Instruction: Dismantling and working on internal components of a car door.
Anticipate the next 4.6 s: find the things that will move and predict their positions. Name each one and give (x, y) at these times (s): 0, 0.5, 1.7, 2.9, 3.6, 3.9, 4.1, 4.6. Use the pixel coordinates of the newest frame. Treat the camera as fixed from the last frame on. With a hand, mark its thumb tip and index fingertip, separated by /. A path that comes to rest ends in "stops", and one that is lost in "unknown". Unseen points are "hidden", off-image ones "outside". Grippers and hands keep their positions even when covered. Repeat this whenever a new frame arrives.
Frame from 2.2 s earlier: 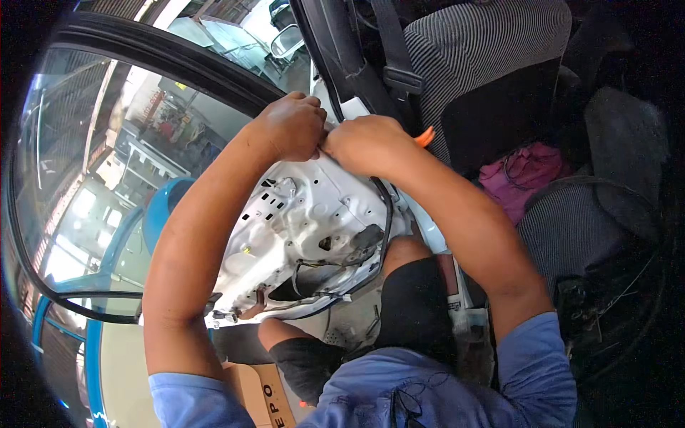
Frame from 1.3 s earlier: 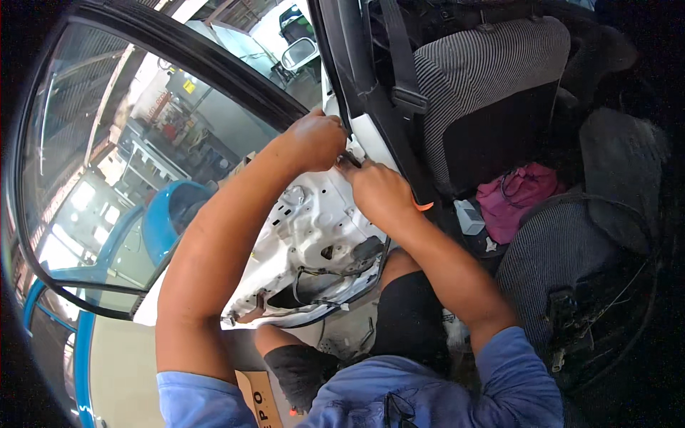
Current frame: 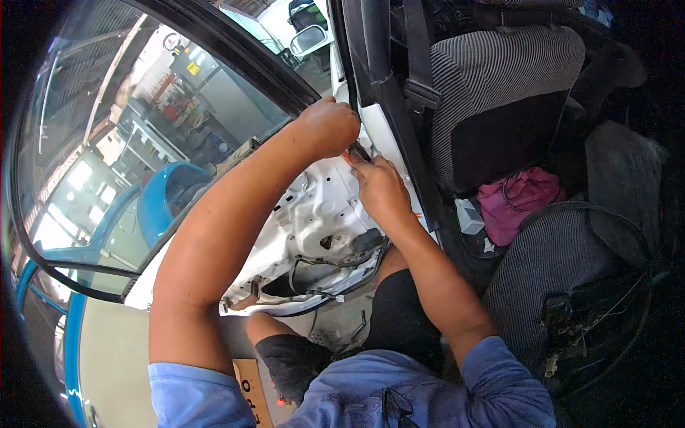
orange plastic pry tool: (349, 159) hidden (431, 201) (422, 169) (385, 137) (392, 147) (391, 148) (388, 156)
black rubber door seal: (364, 155) (361, 153) (387, 231) (393, 200) (377, 195) (386, 193) (385, 192) (380, 197)
small white plastic clip: hidden hidden hidden hidden (349, 216) (328, 210) (334, 199) (340, 173)
left hand: (341, 137)/(337, 135) (337, 135)/(334, 133) (342, 138)/(338, 134) (361, 150)/(360, 152) (342, 209)/(346, 208) (323, 210)/(328, 210) (328, 199)/(332, 197) (337, 175)/(337, 168)
right hand: (357, 175)/(354, 164) (355, 172)/(350, 161) (363, 165)/(361, 162) (399, 168)/(393, 157) (368, 155)/(366, 138) (371, 157)/(368, 142) (372, 158)/(365, 146) (369, 165)/(360, 152)

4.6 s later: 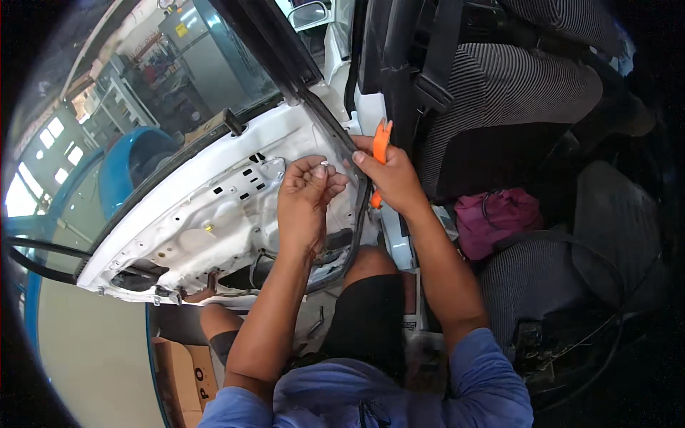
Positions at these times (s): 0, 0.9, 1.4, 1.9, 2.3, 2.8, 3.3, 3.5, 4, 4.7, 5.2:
black rubber door seal: (364, 197) (362, 197) (360, 198) (360, 198) (360, 197) (362, 198) (367, 198) (369, 199) (368, 210) (373, 217) (375, 218)
small white plastic clip: (324, 165) (332, 148) (332, 146) (331, 147) (326, 146) (326, 146) (328, 145) (331, 141) (331, 140) (330, 142) hidden
left hand: (321, 166)/(321, 158) (327, 149)/(330, 147) (327, 150)/(325, 145) (328, 154)/(327, 149) (321, 152)/(324, 148) (320, 149)/(321, 148) (319, 146)/(321, 142) (323, 143)/(323, 140) (325, 144)/(320, 140) (320, 151)/(316, 144) (318, 152)/(311, 144)

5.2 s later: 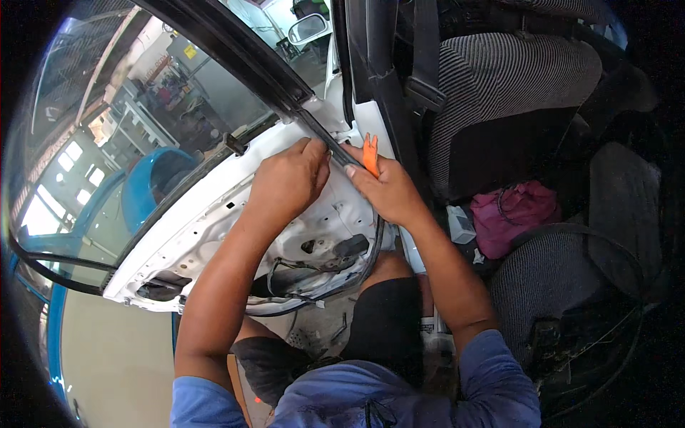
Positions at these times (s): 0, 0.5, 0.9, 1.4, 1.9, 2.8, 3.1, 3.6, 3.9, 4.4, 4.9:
orange plastic pry tool: (370, 160) (371, 162) (372, 160) (376, 163) (376, 159) (381, 175) (382, 174) (379, 181) (381, 180) stops
black rubber door seal: (380, 223) (385, 227) (385, 226) (377, 214) (377, 211) (381, 206) (392, 204) stops
left hand: (320, 163)/(313, 156) (324, 159)/(317, 158) (327, 158)/(318, 158) (318, 164)/(315, 161) (318, 168)/(319, 158) (316, 155)/(324, 144) (314, 128)/(317, 119) (313, 130)/(310, 126) (323, 138)/(323, 135) (314, 127)/(317, 130) (323, 125)/(325, 121)
right hand: (352, 174)/(343, 155) (354, 175)/(344, 159) (355, 175)/(343, 160) (352, 171)/(342, 154) (363, 174)/(354, 151) (370, 187)/(371, 189) (368, 185)/(367, 189) (366, 181)/(360, 192) (367, 181)/(361, 194) (370, 180)/(365, 191) (369, 179)/(363, 186)

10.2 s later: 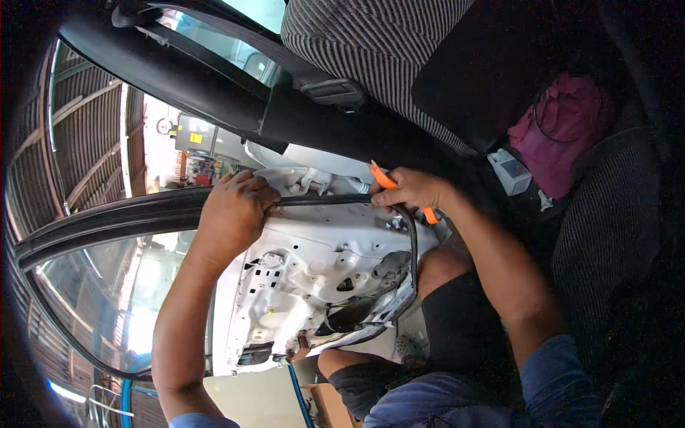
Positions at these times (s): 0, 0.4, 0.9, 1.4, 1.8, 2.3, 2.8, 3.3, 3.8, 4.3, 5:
orange plastic pry tool: (386, 182) (388, 184) (386, 187) (386, 190) (384, 194) (385, 194) (385, 192) (383, 195) (384, 193) (381, 188) (365, 189)
black rubber door seal: (407, 215) (408, 216) (409, 220) (409, 223) (408, 227) (408, 227) (407, 226) (404, 229) stops
left hand: (272, 205)/(272, 200) (269, 209)/(271, 204) (269, 209)/(270, 204) (274, 226)/(273, 205) (285, 236)/(277, 209) (290, 238)/(278, 211) (306, 224)/(280, 208) (304, 218)/(285, 209) (280, 225)/(275, 200) (302, 225)/(303, 216) (311, 228)/(313, 212)
right hand: (375, 204)/(376, 208) (376, 206)/(379, 210) (375, 210)/(375, 213) (374, 212)/(375, 215) (374, 217)/(377, 218) (374, 221)/(375, 215) (374, 221)/(375, 210) (373, 225)/(372, 217) (373, 221)/(372, 212) (374, 216)/(372, 208) (371, 212)/(370, 206)

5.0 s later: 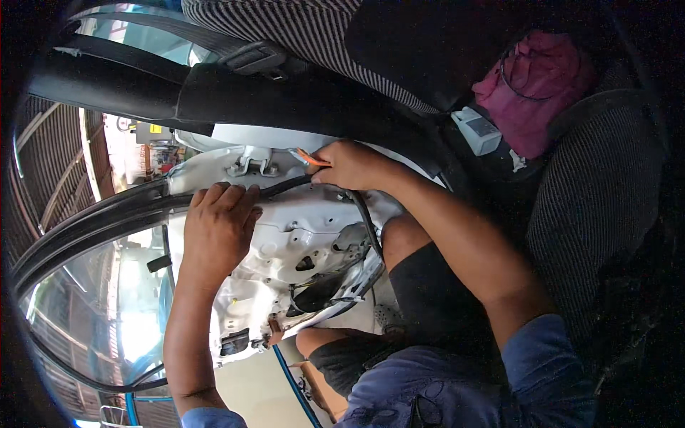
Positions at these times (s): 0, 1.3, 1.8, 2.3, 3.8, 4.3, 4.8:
orange plastic pry tool: (314, 159) (330, 154) (373, 177) (381, 170) (378, 166) (376, 154) (376, 164)
black rubber door seal: (360, 203) (356, 203) (366, 213) (364, 177) (367, 176) (367, 173) (373, 188)
left hand: (255, 210)/(256, 192) (312, 209)/(306, 184) (330, 209)/(316, 183) (328, 206)/(314, 182) (329, 205)/(315, 183) stops
right hand: (323, 183)/(322, 177) (356, 171)/(351, 171) (362, 198)/(370, 188) (376, 189)/(380, 180) (381, 182)/(370, 170) (383, 183)/(375, 170) (381, 171)/(379, 164)

